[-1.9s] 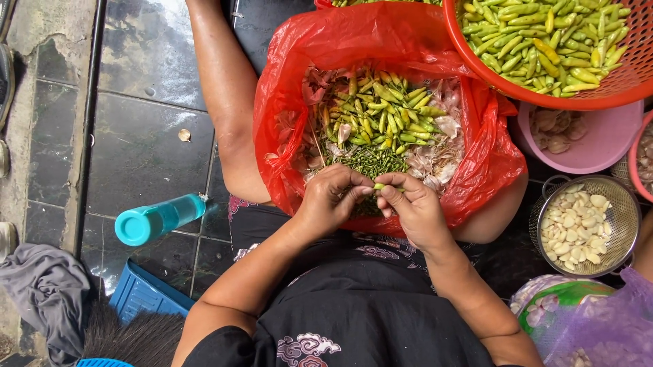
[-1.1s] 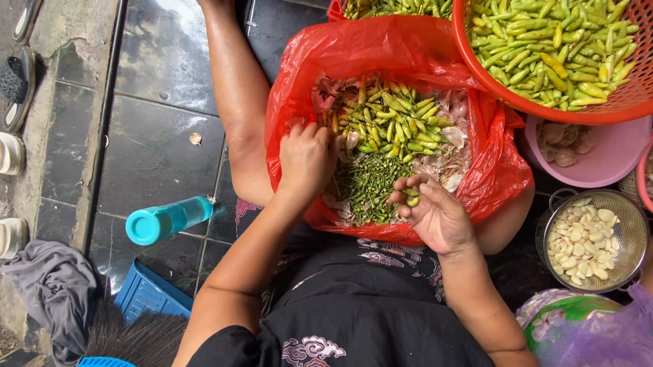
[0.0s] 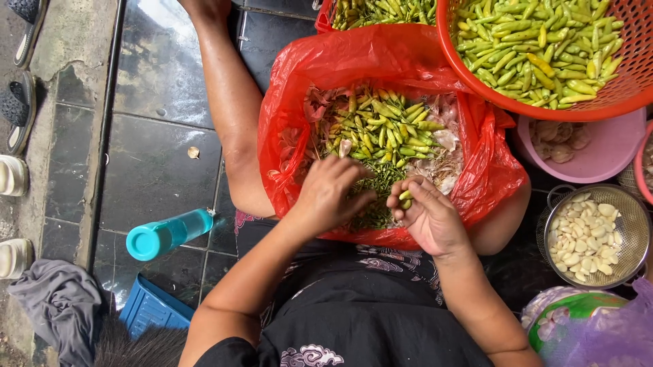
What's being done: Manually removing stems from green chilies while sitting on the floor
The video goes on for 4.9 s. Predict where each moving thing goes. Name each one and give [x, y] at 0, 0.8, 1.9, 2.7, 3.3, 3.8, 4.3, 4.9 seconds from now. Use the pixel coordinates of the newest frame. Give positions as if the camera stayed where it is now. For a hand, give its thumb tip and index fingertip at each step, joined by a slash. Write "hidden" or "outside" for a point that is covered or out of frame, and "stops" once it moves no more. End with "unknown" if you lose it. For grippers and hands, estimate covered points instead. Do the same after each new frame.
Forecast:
handful of green chilies: [406, 199] [410, 189] [392, 208] [405, 203] [390, 210] [425, 199] [400, 196] [420, 181]
left hand: [374, 190]/[371, 177] [376, 177]/[372, 174] [373, 194]/[373, 203] [338, 152]/[331, 149] [383, 212]/[383, 215] [385, 175]/[378, 167] [380, 191]/[379, 191] [366, 187]/[366, 192]
right hand: [415, 185]/[406, 186] [401, 188]/[401, 176] [380, 210]/[380, 205] [409, 200]/[404, 192] [392, 203]/[385, 203] [439, 186]/[429, 184] [389, 201]/[393, 190] [424, 181]/[420, 179]

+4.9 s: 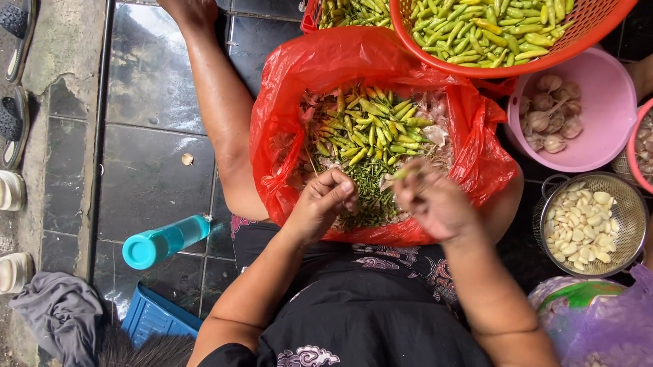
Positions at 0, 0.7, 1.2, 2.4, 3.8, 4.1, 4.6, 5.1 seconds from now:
orange plastic basket of green chilies: [505, 29] [508, 21] [545, 42] [528, 47] stops
handful of green chilies: hidden hidden hidden hidden [409, 185] [405, 181] [389, 188] [392, 183]
left hand: [351, 183]/[352, 188] [347, 189]/[348, 190] [343, 188]/[346, 188] [353, 150]/[347, 149] [356, 165]/[363, 156] [359, 154]/[349, 146] [346, 141]/[345, 131] [356, 173]/[350, 170]
right hand: [408, 174]/[405, 172] [546, 53]/[560, 25] [557, 111]/[554, 91] [474, 154]/[529, 121] [422, 174]/[407, 178] [419, 171]/[400, 169] [402, 169]/[381, 166] [383, 184]/[382, 175]

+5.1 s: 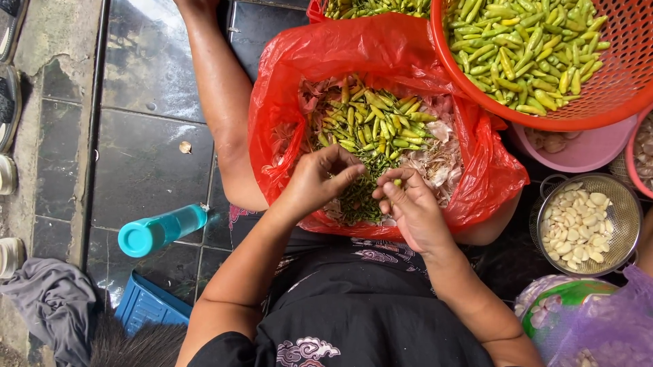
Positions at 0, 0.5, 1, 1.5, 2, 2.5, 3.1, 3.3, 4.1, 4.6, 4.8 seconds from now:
handful of green chilies: [397, 183] [375, 200] [402, 199] [402, 198] [384, 183] [381, 192] [400, 190] [410, 190] [382, 192] [380, 200] [378, 199]
left hand: [362, 172]/[356, 169] [366, 194]/[364, 200] [353, 151]/[354, 148] [353, 145]/[346, 142] [369, 186]/[370, 185] [373, 203]/[369, 202] [381, 213]/[375, 206] [348, 177]/[350, 171] [361, 192]/[356, 194] [368, 202]/[362, 202] [367, 204]/[360, 203]
right hand: [388, 184]/[388, 175] [377, 198]/[372, 194] [411, 187]/[400, 184] [405, 188]/[396, 184] [383, 181]/[382, 177] [390, 182]/[388, 182] [403, 176]/[398, 176] [414, 176]/[407, 168] [376, 188]/[369, 186] [386, 186]/[377, 190] [384, 193]/[375, 194]

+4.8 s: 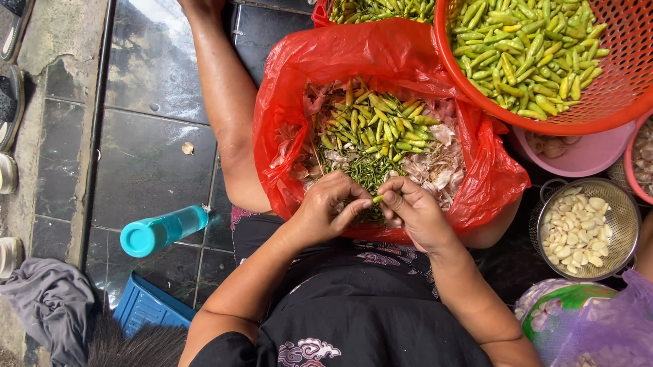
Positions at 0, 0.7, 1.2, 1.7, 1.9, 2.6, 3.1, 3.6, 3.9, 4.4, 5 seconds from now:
handful of green chilies: [381, 199] [403, 191] [410, 191] [392, 195] [394, 199] [406, 204] [404, 207] [391, 184] [387, 193] [421, 193] [419, 195]
left hand: [370, 203]/[363, 202] [307, 122]/[302, 107] [319, 121]/[314, 115] [370, 191]/[368, 191] [369, 190]/[369, 197] [321, 132]/[306, 127] [323, 125]/[313, 119] [363, 182]/[362, 186] [372, 193]/[371, 195] [339, 159]/[346, 160] [338, 156]/[338, 139]
right hand: [386, 193]/[377, 194] [409, 172]/[401, 176] [414, 175]/[408, 171] [373, 197]/[375, 185] [373, 205]/[375, 192] [399, 192]/[390, 186] [396, 192]/[389, 185] [385, 186]/[378, 175] [389, 188]/[380, 187] [423, 168]/[412, 173] [418, 174]/[409, 176]

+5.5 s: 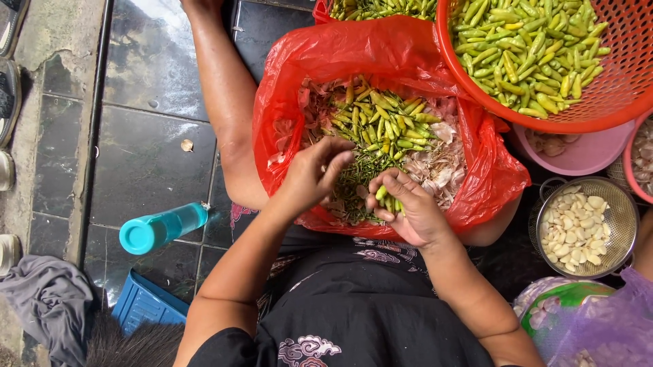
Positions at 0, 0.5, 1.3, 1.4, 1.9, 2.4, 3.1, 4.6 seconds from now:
handful of green chilies: [390, 200] [545, 71] hidden hidden hidden hidden hidden hidden
handful of green chilies: hidden hidden hidden hidden [374, 178] [377, 187] [380, 188] [392, 191]
left hand: [352, 156]/[353, 143] [327, 130]/[329, 120] [334, 140]/[329, 133] [340, 146]/[336, 143] [370, 184]/[370, 179] [367, 182]/[369, 184] [368, 184]/[371, 181] [356, 172]/[354, 168]
right hand: [388, 179]/[381, 181] [583, 30]/[558, 28] [486, 137]/[499, 108] [443, 153]/[449, 130] [381, 176]/[375, 169] [379, 190]/[377, 185] [380, 192]/[383, 184] [372, 201]/[377, 183]

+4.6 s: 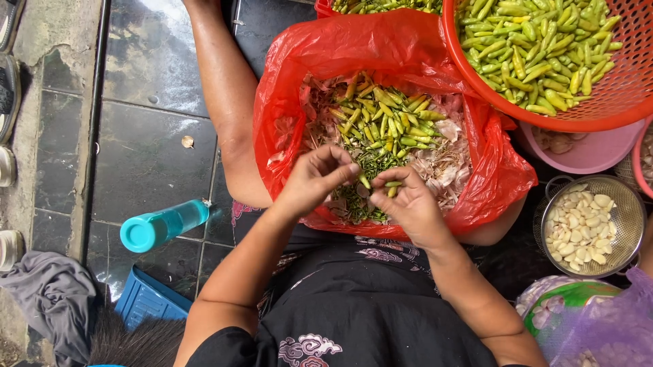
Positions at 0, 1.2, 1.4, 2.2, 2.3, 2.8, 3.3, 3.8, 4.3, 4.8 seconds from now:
handful of green chilies: [393, 188] [383, 190] [406, 185] [398, 182] [393, 184] [388, 186] [411, 185] [411, 186] [389, 189] [385, 201]
left hand: [357, 169]/[354, 165] [365, 185]/[367, 190] [366, 200]/[367, 192] [366, 161]/[361, 160] [373, 173]/[369, 171] [368, 177]/[371, 181] [345, 139]/[342, 142] [349, 151]/[338, 141] [363, 181]/[363, 182] [371, 199]/[373, 200]
right hand: [373, 199]/[378, 179] [384, 195]/[380, 188] [408, 184]/[404, 176] [384, 184]/[385, 169] [379, 185]/[379, 173] [384, 185]/[380, 180] [421, 174]/[411, 171] [420, 176]/[412, 172] [369, 194]/[375, 181] [388, 184]/[381, 185]

